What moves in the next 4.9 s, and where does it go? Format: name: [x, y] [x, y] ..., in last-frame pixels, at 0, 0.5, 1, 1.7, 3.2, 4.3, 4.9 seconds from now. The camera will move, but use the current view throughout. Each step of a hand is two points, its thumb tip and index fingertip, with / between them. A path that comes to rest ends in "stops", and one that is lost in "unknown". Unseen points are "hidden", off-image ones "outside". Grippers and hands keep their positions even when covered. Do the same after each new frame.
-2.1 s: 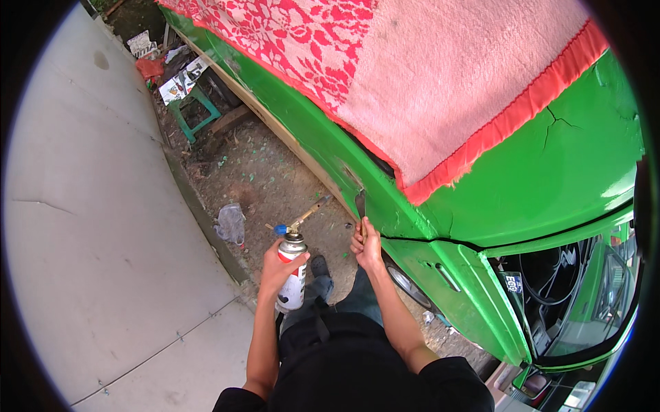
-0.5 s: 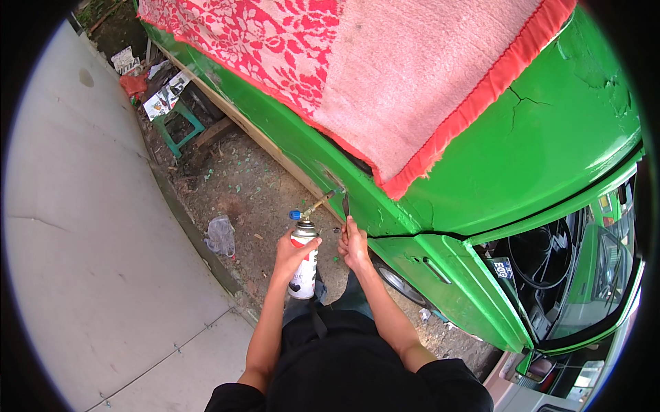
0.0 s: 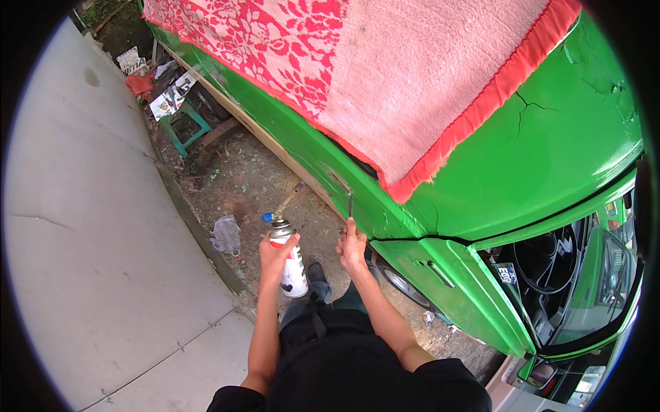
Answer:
white gas canister with blowtorch head: [287, 252] [278, 246] [272, 251] [277, 249] [294, 258] [295, 262] [284, 264]
left hand: [297, 236]/[289, 235] [288, 228]/[279, 228] [281, 232]/[272, 232] [287, 231]/[278, 231] [309, 246]/[299, 239] [310, 251]/[301, 245] [299, 251]/[289, 246]
right hand: [351, 217]/[346, 231] [350, 218]/[345, 232] [356, 217]/[354, 232] [347, 203]/[346, 218] [351, 216]/[347, 231] [350, 219]/[346, 233] [348, 211]/[345, 226]

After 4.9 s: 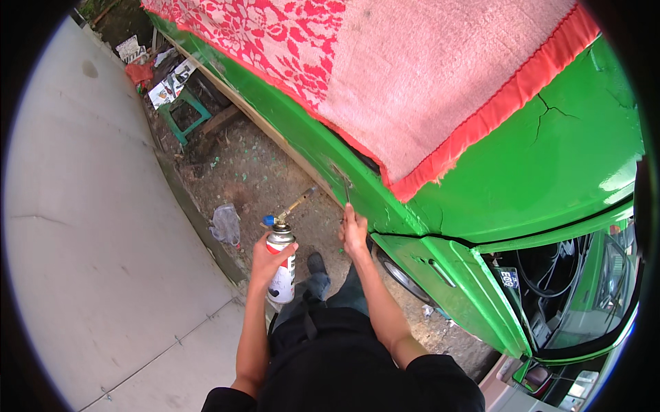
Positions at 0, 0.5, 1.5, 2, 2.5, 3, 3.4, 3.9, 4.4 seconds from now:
white gas canister with blowtorch head: [282, 257] [288, 259] [280, 249] [292, 251] [292, 257] [281, 255] [280, 256] [305, 253] [308, 252]
metal paint scraper: [348, 199] [351, 204] [334, 193] [352, 204] [351, 203] [351, 203] [348, 204] [354, 202] [355, 206]
left hand: [297, 245]/[287, 239] [303, 248]/[293, 241] [296, 236]/[285, 229] [308, 239]/[299, 232] [308, 245]/[298, 238] [298, 240]/[286, 234] [294, 241]/[284, 236] [321, 241]/[312, 233] [325, 239]/[315, 233]
right hand: [349, 203]/[346, 218] [351, 210]/[346, 226] [338, 197]/[333, 213] [354, 209]/[349, 224] [352, 209]/[345, 224] [353, 208]/[347, 223] [349, 208]/[344, 225] [359, 207]/[357, 222] [360, 212]/[357, 224]

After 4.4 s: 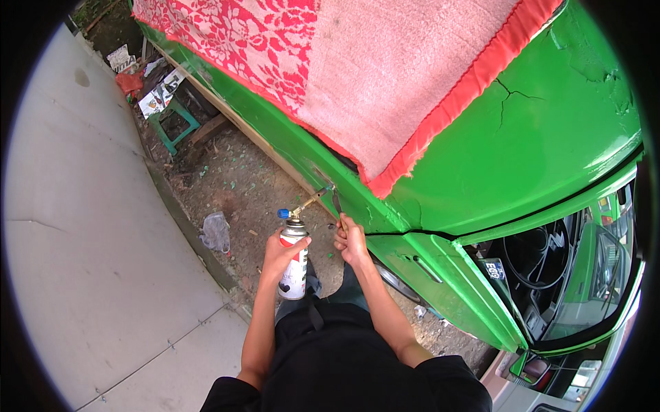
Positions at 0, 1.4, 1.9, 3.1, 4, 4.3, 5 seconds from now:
white gas canister with blowtorch head: [294, 253] [292, 254] [271, 252] [266, 265] [271, 264] [258, 272] [250, 270]
metal paint scraper: [338, 208] [336, 209] [339, 208] [343, 209] [338, 207] [333, 201] [323, 203]
left hand: [309, 240]/[299, 235] [308, 242]/[299, 236] [285, 236]/[276, 232] [279, 250]/[270, 244] [285, 250]/[274, 243] [272, 256]/[261, 251] [262, 256]/[251, 251]
right hand: [343, 213]/[341, 225] [345, 214]/[339, 227] [343, 212]/[340, 230] [347, 214]/[343, 231] [344, 214]/[339, 229] [341, 209]/[334, 224] [303, 213]/[314, 221]

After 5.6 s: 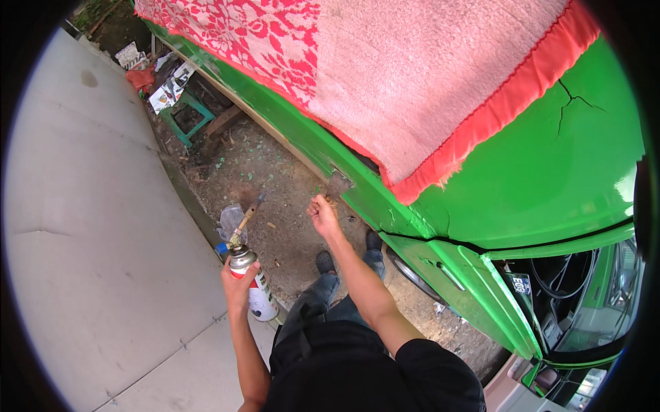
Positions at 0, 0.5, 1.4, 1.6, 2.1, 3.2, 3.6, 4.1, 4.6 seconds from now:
white gas canister with blowtorch head: [251, 280] [242, 280] [242, 287] [245, 286] [258, 281] [260, 277] [260, 276] [262, 270] [272, 278]
metal paint scraper: [335, 190] [338, 188] [352, 196] [357, 201] [361, 203] [358, 202] [358, 204] [356, 202] [343, 184]
left hand: [259, 262]/[248, 256] [250, 264]/[240, 256] [249, 272]/[241, 265] [252, 270]/[244, 264] [267, 266]/[258, 259] [269, 261]/[260, 255] [270, 260]/[262, 254] [274, 256]/[265, 249] [286, 263]/[275, 256]
right hand: [313, 196]/[321, 203] [316, 193]/[324, 200] [339, 203]/[343, 210] [348, 208]/[350, 216] [366, 213]/[361, 227] [360, 213]/[358, 221] [360, 214]/[357, 226] [358, 213]/[358, 218] [350, 196]/[352, 199]

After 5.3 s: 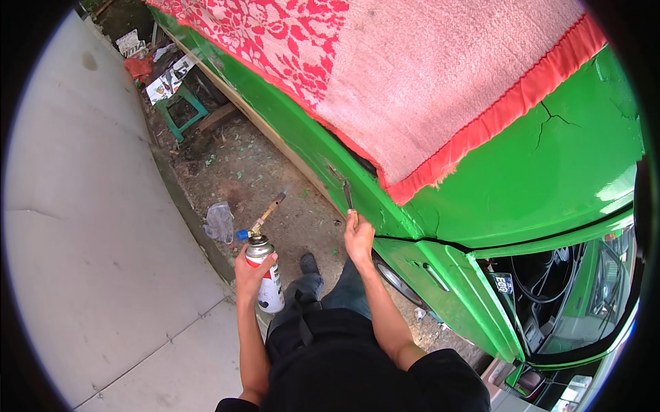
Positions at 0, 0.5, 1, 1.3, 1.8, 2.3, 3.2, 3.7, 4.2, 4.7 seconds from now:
white gas canister with blowtorch head: [263, 269] [261, 265] [256, 261] [248, 264] [249, 260] [252, 262] [251, 260] [259, 261] [285, 259] [290, 260]
metal paint scraper: [349, 201] [343, 189] [325, 169] [326, 175] [332, 183] [338, 190] [328, 182] [339, 197] [348, 207] [348, 208]
left hand: [275, 254]/[265, 248] [273, 250]/[263, 245] [268, 247]/[258, 241] [258, 247]/[248, 243] [259, 243]/[250, 239] [263, 245]/[254, 241] [263, 245]/[254, 240] [272, 245]/[262, 239] [302, 251]/[291, 239] [308, 251]/[296, 239]
right hand: [350, 211]/[350, 216] [344, 200]/[346, 202] [329, 183]/[331, 189] [325, 183]/[327, 189] [331, 196]/[333, 201] [340, 198]/[343, 207] [328, 188]/[331, 195] [343, 206]/[344, 212] [349, 220]/[350, 223] [348, 220]/[349, 224]

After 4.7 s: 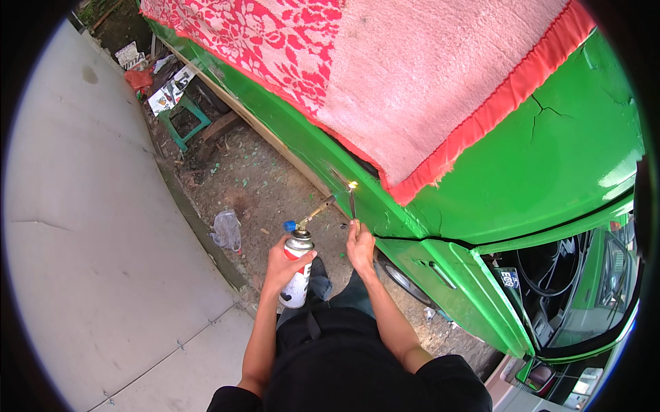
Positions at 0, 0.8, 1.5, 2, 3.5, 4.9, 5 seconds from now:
white gas canister with blowtorch head: [297, 264] [267, 259] [272, 260] [280, 261] [283, 259] [278, 271] [279, 271]
metal paint scraper: [353, 210] [350, 211] [336, 209] [358, 206] [350, 209] stops
left hand: [315, 254]/[303, 243] [277, 240]/[266, 237] [280, 239]/[269, 236] [289, 241]/[279, 239] [295, 242]/[284, 237] [291, 256]/[279, 250] [294, 255]/[281, 249]
right hand: [353, 222]/[354, 226] [345, 222]/[346, 230] [335, 214]/[339, 217] [356, 217]/[362, 222] [348, 220]/[350, 226] stops

